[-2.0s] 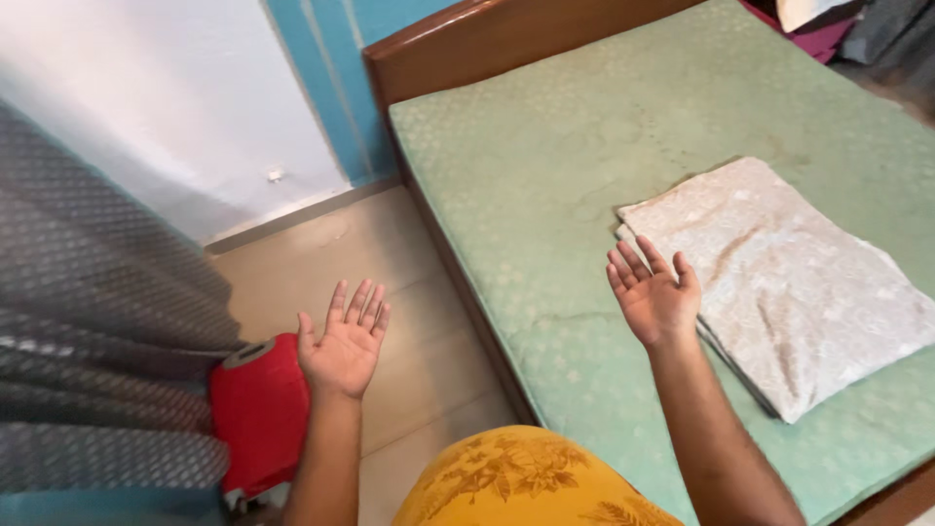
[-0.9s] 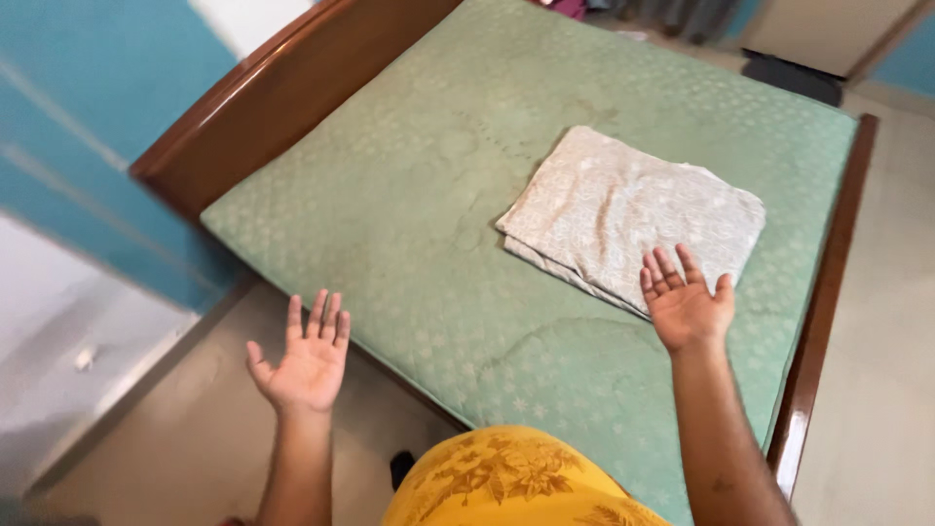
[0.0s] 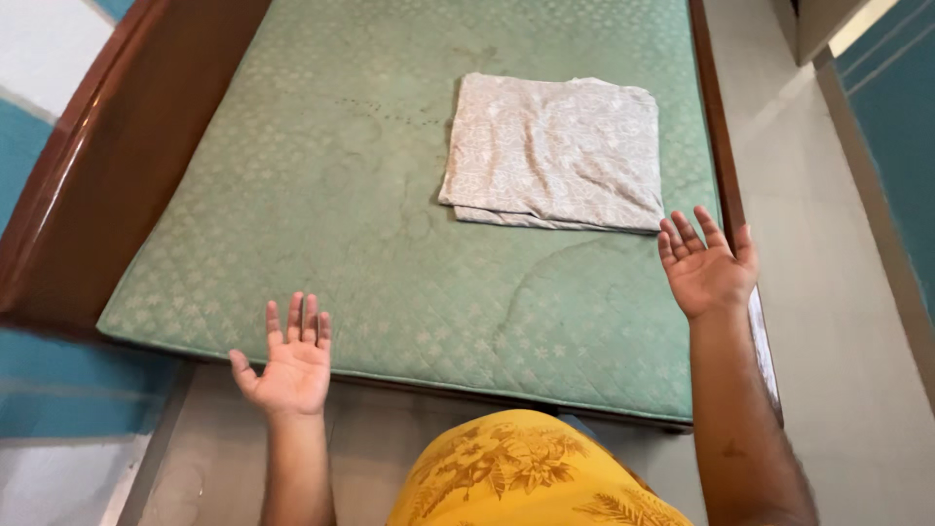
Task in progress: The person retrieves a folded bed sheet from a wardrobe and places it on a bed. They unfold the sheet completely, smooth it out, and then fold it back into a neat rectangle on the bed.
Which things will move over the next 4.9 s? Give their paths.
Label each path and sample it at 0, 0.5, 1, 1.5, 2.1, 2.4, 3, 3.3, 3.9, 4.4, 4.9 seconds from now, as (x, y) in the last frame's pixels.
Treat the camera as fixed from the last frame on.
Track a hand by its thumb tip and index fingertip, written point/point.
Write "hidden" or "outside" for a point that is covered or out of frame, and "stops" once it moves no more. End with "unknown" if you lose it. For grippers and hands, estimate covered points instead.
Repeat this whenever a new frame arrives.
grey floral bed sheet: (552, 152) (552, 152) (552, 152) (552, 152) (552, 152) (524, 173) (516, 168) (519, 161) (536, 138) (521, 143) (468, 123)
left hand: (227, 352)/(270, 303) (277, 295)/(320, 258) (312, 247)/(351, 219) (338, 216)/(374, 199) (395, 235)/(408, 237) (418, 245)/(416, 249) (439, 253)/(435, 255) (436, 243)/(436, 241) (457, 195)/(458, 192) (430, 133)/(429, 127) (298, 125)/(298, 107)
right hand: (748, 224)/(696, 208) (747, 230)/(706, 213) (717, 187)/(684, 175) (663, 196)/(636, 190) (614, 224)/(602, 221) (595, 247)/(587, 245) (594, 273)/(589, 272) (590, 270)/(585, 269) (574, 261)/(561, 267) (588, 231)/(564, 243) (565, 235)/(558, 234)

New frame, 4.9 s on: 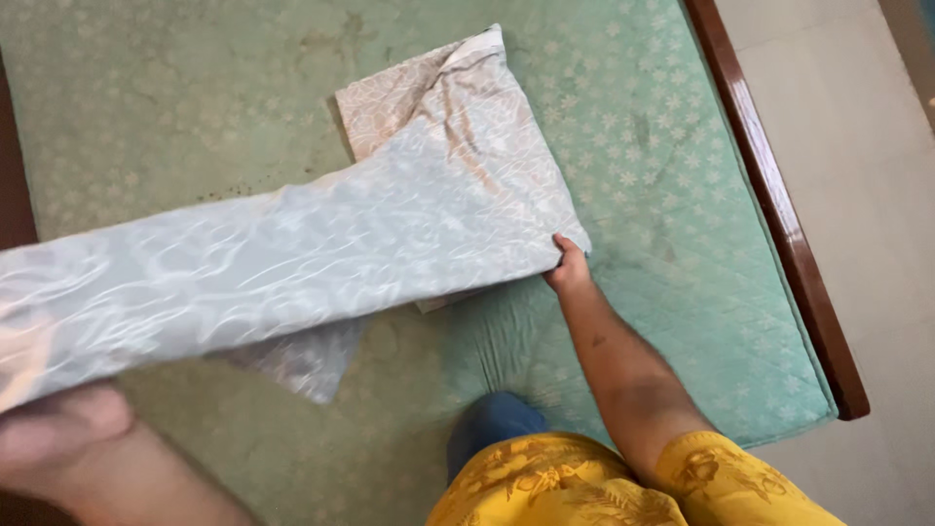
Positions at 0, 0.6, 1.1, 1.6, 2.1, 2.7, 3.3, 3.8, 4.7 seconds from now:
grey floral bed sheet: (394, 226) (387, 248) (360, 167) (346, 46) (410, 159) (379, 169) stops
left hand: (24, 384)/(17, 326) outside/(19, 346) (52, 98)/(97, 83) (13, 208)/(26, 197) (209, 301)/(197, 295) (237, 270)/(226, 265) (203, 238)/(245, 207) (211, 309)/(262, 258) (135, 463)/(192, 394)
right hand: (556, 228)/(546, 223) (585, 203)/(574, 190) (677, 23)/outside outside (582, 224)/(584, 201) (592, 227)/(597, 211) (633, 166)/(609, 148) (667, 164)/(635, 140) (644, 291)/(605, 261)

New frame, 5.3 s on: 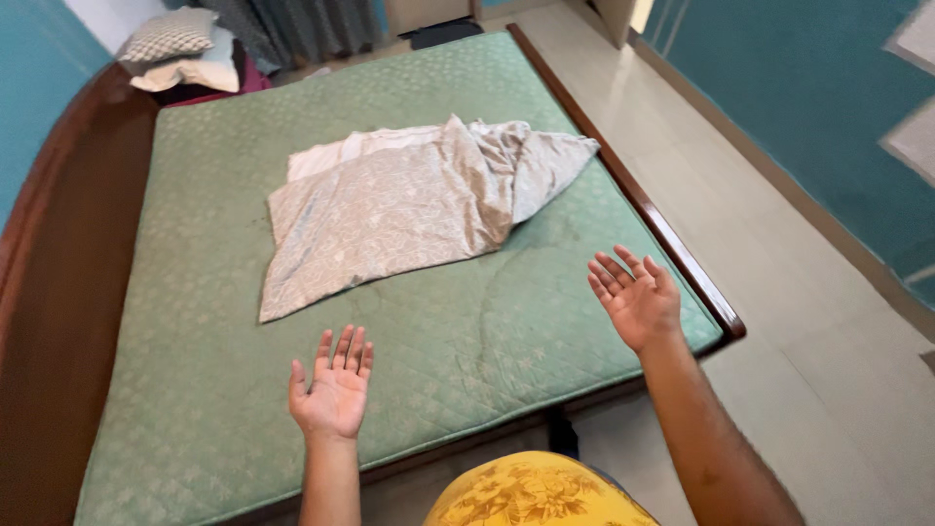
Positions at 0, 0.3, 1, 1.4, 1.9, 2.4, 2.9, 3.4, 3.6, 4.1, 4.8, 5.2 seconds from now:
left hand: (293, 361)/(328, 332) (339, 354)/(374, 328) (531, 284)/(558, 270) (633, 271)/(656, 261) (707, 221)/(731, 217) (729, 155)/(759, 159) (769, 139)/(797, 148) (788, 125)/(811, 125) (800, 117)/(819, 116) (826, 114)/(838, 110) (792, 100)/(805, 94) (733, 61)/(747, 55)
right hand: (648, 258)/(617, 249) (723, 292)/(686, 273) outside/(928, 315) outside outside outside outside outside outside outside outside outside

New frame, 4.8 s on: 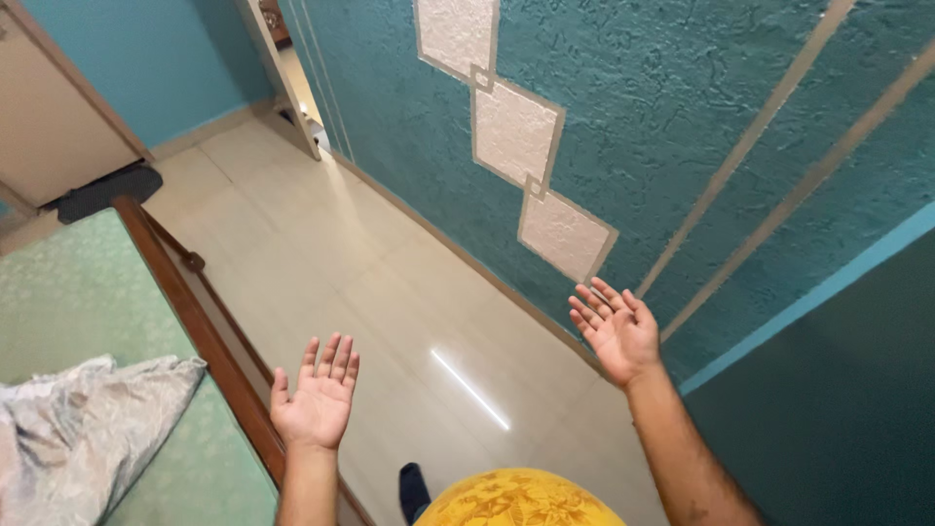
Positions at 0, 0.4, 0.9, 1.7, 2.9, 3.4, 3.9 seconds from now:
left hand: (278, 366)/(315, 339) (234, 309)/(271, 287) (176, 279)/(214, 261) (110, 269)/(144, 250) (108, 267)/(133, 251) (17, 311)/(51, 290) outside
right hand: (626, 292)/(593, 281) (553, 244)/(528, 235) (454, 196)/(436, 195) (366, 150)/(350, 156) (313, 136)/(300, 148) (233, 158)/(226, 169) (140, 182)/(132, 199)

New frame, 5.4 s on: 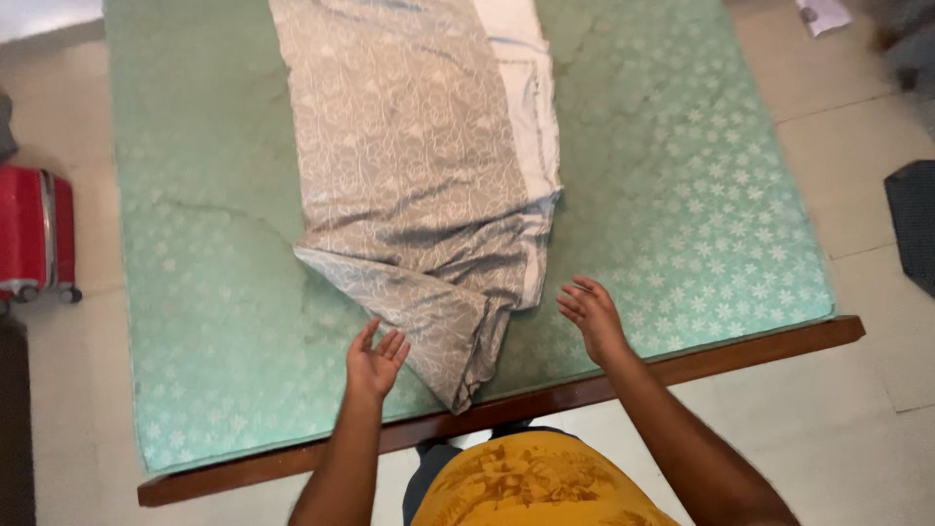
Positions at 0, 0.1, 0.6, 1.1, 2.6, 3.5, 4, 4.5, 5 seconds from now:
grey floral bed sheet: (424, 168) (424, 168) (424, 168) (424, 168) (442, 173) (437, 182) (435, 189) (436, 199) (442, 189)
left hand: (365, 328)/(377, 320) (381, 336)/(393, 332) (438, 331)/(440, 331) (443, 310)/(417, 300) (447, 337)/(432, 305) (439, 359)/(447, 350) (424, 393)/(428, 363) (375, 386)/(375, 355) (439, 368)/(416, 372)
right hand: (579, 291)/(577, 280) (562, 299)/(562, 283) (563, 313)/(566, 304) (561, 326)/(564, 316) (475, 350)/(457, 321) (455, 381)/(457, 363) (483, 333)/(444, 343) (497, 298)/(490, 289) (533, 303)/(552, 282)

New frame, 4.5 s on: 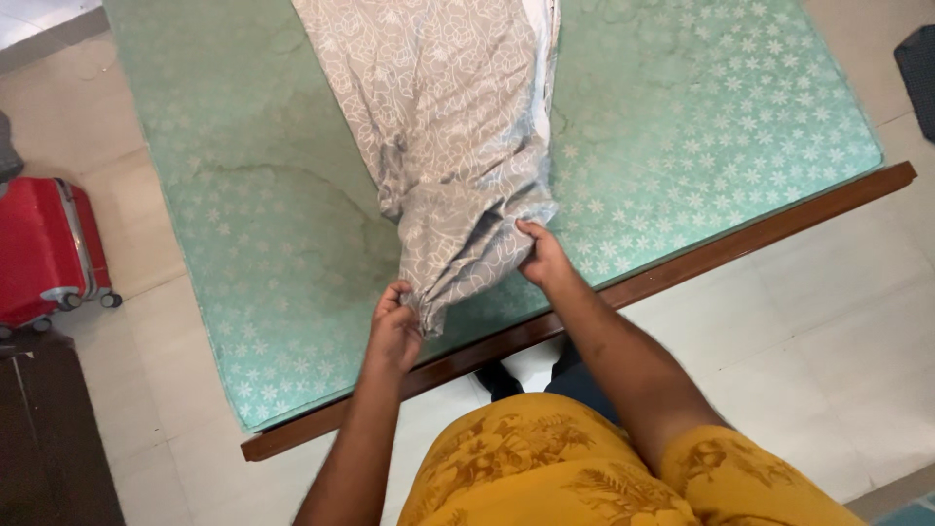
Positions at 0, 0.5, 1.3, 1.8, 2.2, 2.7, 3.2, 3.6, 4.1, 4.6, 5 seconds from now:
grey floral bed sheet: (446, 124) (450, 113) (455, 100) (468, 122) (477, 146) (491, 166) (508, 191) (509, 207) stops
left hand: (415, 314)/(410, 285) (473, 297)/(451, 305) (452, 317)/(460, 305) (435, 315)/(387, 316) (453, 338)/(406, 341) (474, 342)/(436, 332) (480, 347)/(458, 339) (492, 328)/(480, 319) (520, 297)/(515, 287) (520, 302)/(518, 294) (530, 289)/(528, 280)
right hand: (520, 221)/(512, 215) (559, 218)/(574, 196) (585, 191)/(601, 163) (622, 189)/(624, 172) (627, 217)/(634, 205) (630, 243)/(638, 224) (640, 268)/(646, 241) (628, 291)/(636, 282) (617, 291)/(638, 279) (619, 294)/(627, 281) (621, 281)/(627, 283)

